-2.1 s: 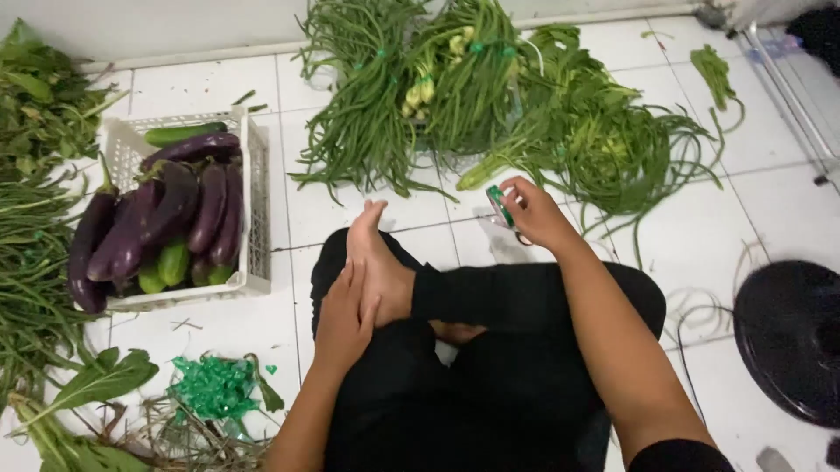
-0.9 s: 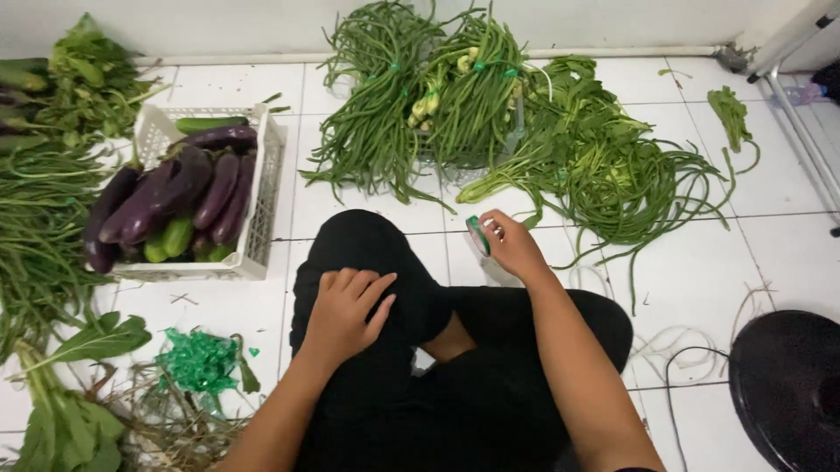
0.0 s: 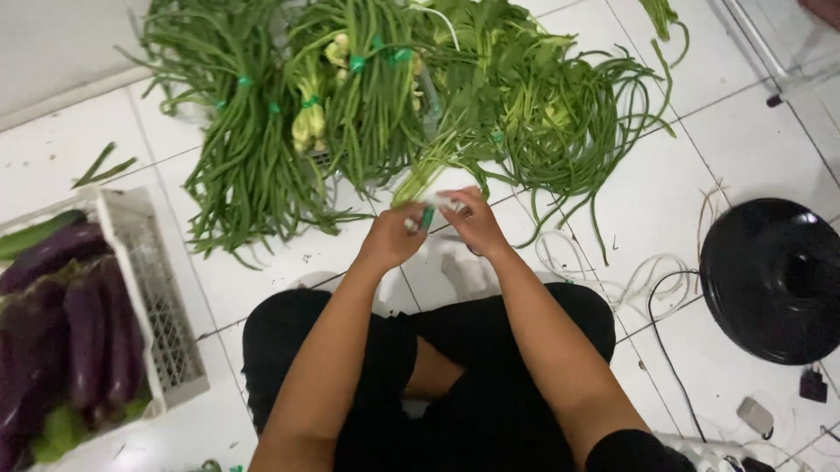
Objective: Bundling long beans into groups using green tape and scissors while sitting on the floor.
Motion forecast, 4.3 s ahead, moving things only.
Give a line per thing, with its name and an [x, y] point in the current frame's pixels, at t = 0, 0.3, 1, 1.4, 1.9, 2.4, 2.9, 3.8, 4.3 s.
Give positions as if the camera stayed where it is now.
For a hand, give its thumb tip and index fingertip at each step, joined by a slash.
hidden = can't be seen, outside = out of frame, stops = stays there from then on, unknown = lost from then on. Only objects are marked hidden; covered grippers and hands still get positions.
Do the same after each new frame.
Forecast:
green tape roll: [425, 219] [428, 234] [425, 266] stops
bunch of long beans: hidden hidden [548, 218] [477, 203] [456, 197] [448, 205] [458, 205] [444, 196] [440, 210]
left hand: [423, 231]/[427, 209] [423, 254]/[429, 235] [441, 263]/[432, 251] [465, 221]/[445, 192] [443, 207]/[451, 207] [440, 217]/[443, 199] [452, 208]/[454, 214] [441, 201]/[448, 204] [449, 210]/[448, 215]
right hand: [441, 206]/[439, 194] [472, 207]/[468, 191] [558, 188]/[574, 190] [478, 188]/[479, 184] [516, 155]/[507, 153] [497, 182]/[504, 186] [516, 183]/[518, 165] [511, 173]/[520, 163] [423, 269]/[426, 267]

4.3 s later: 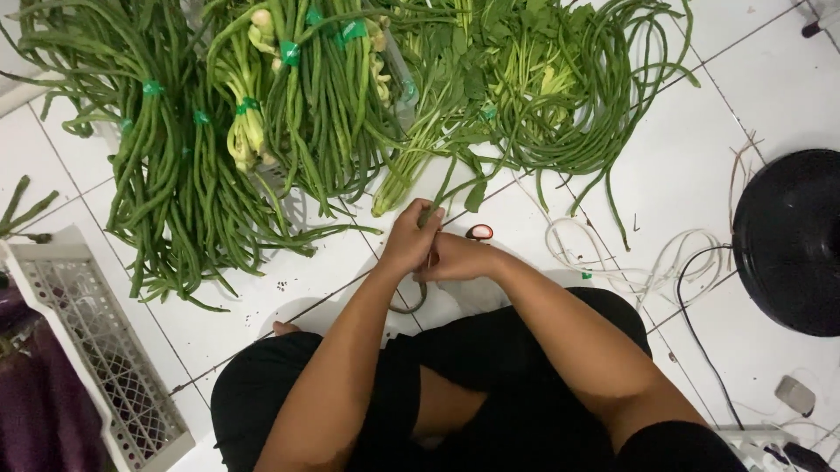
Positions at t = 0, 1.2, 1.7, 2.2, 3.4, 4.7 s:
bunch of long beans: [429, 210] [433, 202] [425, 193] [421, 199] [467, 206] [434, 212]
left hand: [438, 210]/[439, 214] [425, 211]/[431, 214] [419, 201]/[426, 201] [421, 202]/[430, 215] [462, 220]/[446, 214] [438, 217]/[425, 218]
right hand: [418, 280]/[421, 275] [513, 168]/[523, 160] [542, 174]/[543, 177] [496, 169]/[488, 163] [489, 167]/[479, 141] [542, 169]/[543, 171]

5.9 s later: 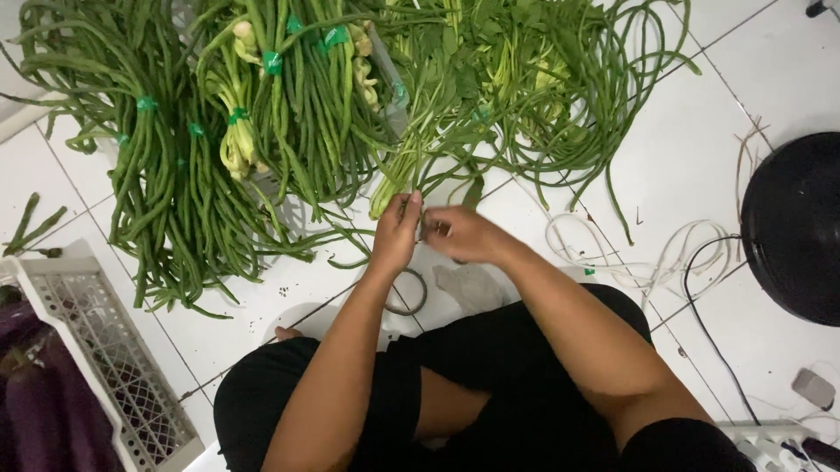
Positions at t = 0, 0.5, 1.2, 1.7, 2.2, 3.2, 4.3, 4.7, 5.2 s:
green tape roll: [406, 291] [406, 291] [406, 291] [406, 291] [406, 291] [409, 230] [414, 218] [416, 222] [421, 223]
bunch of long beans: [417, 197] [417, 211] [444, 213] [417, 205] [389, 218] [386, 200] [398, 203] [401, 204] [392, 199]
left hand: [413, 190]/[420, 200] [428, 206]/[428, 210] [452, 215]/[454, 229] [424, 198]/[417, 221] [389, 224]/[391, 233] [400, 197]/[405, 209] [397, 210]/[390, 195] [400, 214]/[403, 214] [397, 197]/[397, 189]
right hand: [429, 235]/[427, 241] [416, 325]/[423, 316] [463, 170]/[454, 164] [461, 214]/[462, 210] [411, 296]/[431, 288] [411, 254]/[405, 246] [415, 227]/[420, 213] [421, 214]/[425, 198] [426, 210]/[420, 218]

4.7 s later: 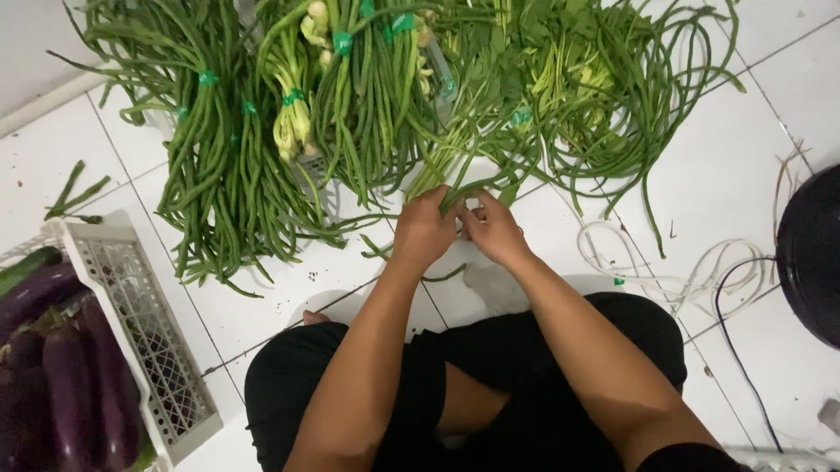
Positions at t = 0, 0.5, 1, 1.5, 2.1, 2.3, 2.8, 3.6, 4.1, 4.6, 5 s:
green tape roll: [463, 216] [472, 217] [476, 229] [487, 250] [489, 237] [485, 228] [478, 219] [458, 183] [487, 197] [484, 196] [507, 192]
bunch of long beans: [451, 198] [444, 192] [459, 206] [471, 219] [475, 215] [476, 208] [473, 205] [473, 209] [478, 228] [479, 229] [472, 218]
left hand: [450, 207]/[452, 208] [450, 190]/[448, 184] [445, 207]/[450, 213] [455, 216]/[461, 220] [463, 200]/[474, 223] [459, 193]/[470, 213] [459, 193]/[463, 209] [468, 206]/[478, 204] [487, 233]/[479, 223] [478, 232]/[473, 239] [467, 213]/[477, 222]
right hand: [467, 210]/[469, 196] [474, 205]/[466, 214] [468, 218]/[464, 231] [477, 215]/[475, 233] [477, 206]/[484, 236] [489, 207]/[486, 233] [482, 223]/[481, 211] [505, 225]/[503, 231] [489, 202]/[502, 186] [495, 208]/[494, 189] [527, 204]/[525, 196]

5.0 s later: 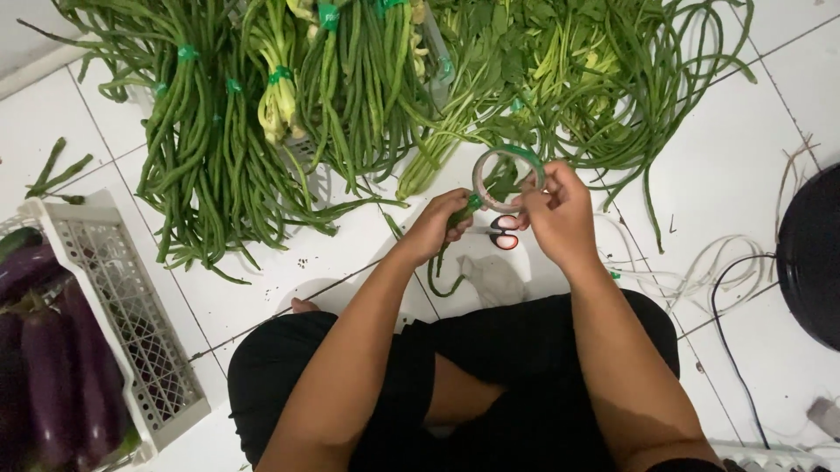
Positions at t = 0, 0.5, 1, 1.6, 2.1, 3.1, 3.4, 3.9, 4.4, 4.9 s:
green tape roll: [508, 178] [503, 193] [488, 213] [456, 219] [458, 227] [455, 238] stops
red and black scissors: [496, 232] [496, 232] [497, 231] [497, 230] [497, 227] [523, 212] [522, 211] [526, 206] [527, 205] [538, 208]
bunch of long beans: [470, 205] [466, 193] [454, 178] [453, 188] [451, 189] [460, 202] stops
left hand: [465, 199]/[475, 209] [464, 195]/[475, 202] [463, 176]/[463, 179] [468, 208]/[458, 185] [470, 217]/[457, 192] [472, 235]/[462, 200] stops
right hand: [528, 192]/[526, 182] [519, 218]/[521, 213] [500, 239]/[502, 250] [510, 230]/[506, 225] [510, 237]/[515, 224] [536, 229]/[536, 213] [538, 226]/[533, 211] [541, 223]/[536, 207] [542, 218]/[536, 204] [553, 219]/[551, 210]

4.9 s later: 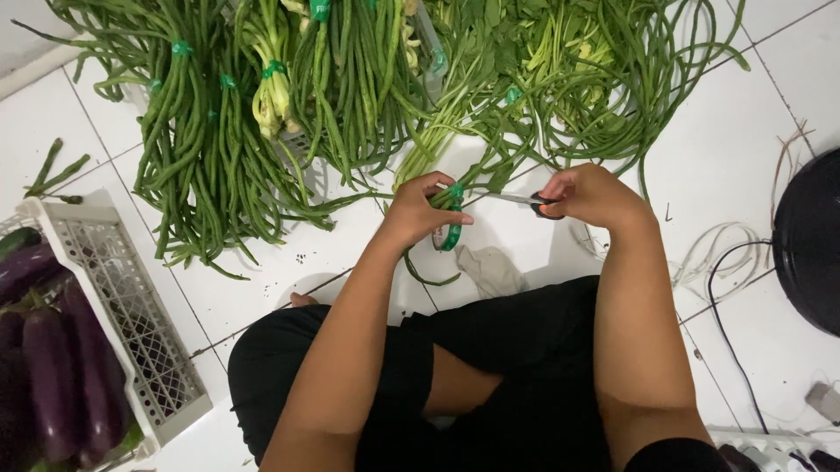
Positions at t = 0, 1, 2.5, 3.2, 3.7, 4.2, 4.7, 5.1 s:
green tape roll: [448, 232] [460, 220] [474, 199] [480, 245] [470, 242] [467, 245] [438, 211] [445, 205]
bunch of long beans: [453, 193] [451, 185] [441, 183] [384, 202] outside [162, 48] [172, 51] [172, 51]
left hand: [470, 225]/[458, 193] [468, 204]/[455, 181] [452, 186]/[446, 179] [401, 213]/[383, 219] outside [175, 87]/[123, 35] [226, 107]/[239, 120] [445, 192]/[440, 178]
right hand: [549, 214]/[546, 204] [459, 223]/[467, 181] [471, 200]/[470, 196] [463, 235]/[456, 234] [454, 233]/[450, 233] [449, 235]/[447, 237] [435, 199]/[426, 194] [453, 195]/[436, 189]

